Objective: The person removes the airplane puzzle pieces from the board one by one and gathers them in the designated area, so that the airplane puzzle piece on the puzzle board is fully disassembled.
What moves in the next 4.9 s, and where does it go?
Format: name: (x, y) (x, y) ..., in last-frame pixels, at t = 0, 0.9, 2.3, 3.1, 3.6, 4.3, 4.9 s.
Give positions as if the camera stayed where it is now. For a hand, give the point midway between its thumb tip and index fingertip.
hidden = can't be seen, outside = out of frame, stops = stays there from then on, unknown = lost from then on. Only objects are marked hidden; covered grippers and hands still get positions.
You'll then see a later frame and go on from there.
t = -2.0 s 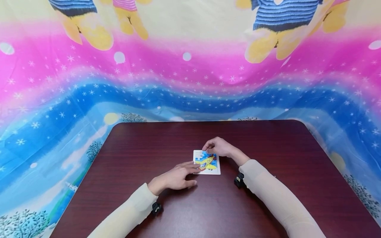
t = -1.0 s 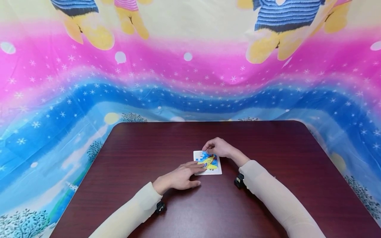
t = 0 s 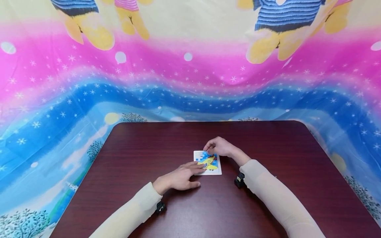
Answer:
blue sky puzzle piece: (206, 155) (206, 155) (209, 153) (224, 150) (233, 149) (236, 150) (237, 152)
right hand: (207, 153) (207, 153) (211, 150) (227, 147) (236, 147) (239, 147) (240, 147)

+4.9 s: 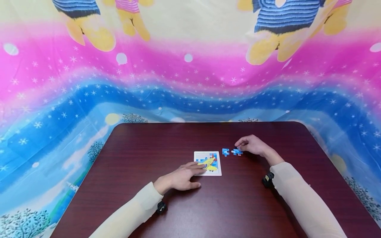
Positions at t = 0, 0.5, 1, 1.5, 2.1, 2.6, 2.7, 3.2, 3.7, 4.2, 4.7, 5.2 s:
right hand: (240, 148) (236, 147) (228, 150) (220, 153) (213, 155) stops

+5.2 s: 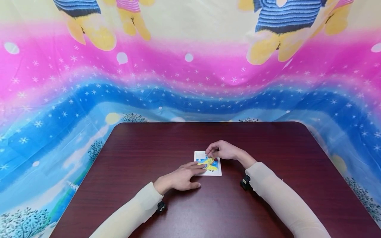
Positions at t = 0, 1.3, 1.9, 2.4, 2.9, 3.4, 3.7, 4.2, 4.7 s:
blue and orange airplane-tail puzzle piece: (213, 157) (213, 157) (213, 157) (213, 156) (213, 156) (217, 156) (221, 156) (230, 153) (239, 151)
right hand: (211, 156) (214, 157) (214, 158) (214, 156) (214, 156) (217, 152) (222, 150) (231, 148) (240, 146)

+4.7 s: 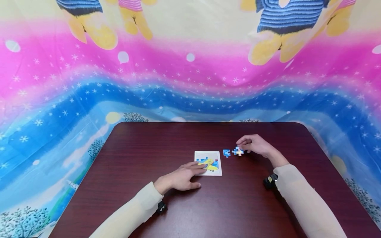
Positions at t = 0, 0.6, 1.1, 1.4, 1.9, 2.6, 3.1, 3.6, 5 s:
blue and orange airplane-tail puzzle piece: (240, 151) (247, 151) (249, 151) stops
right hand: (241, 146) (249, 146) (251, 147) (251, 147) (250, 148) (240, 147) (230, 150) (220, 154) (204, 159)

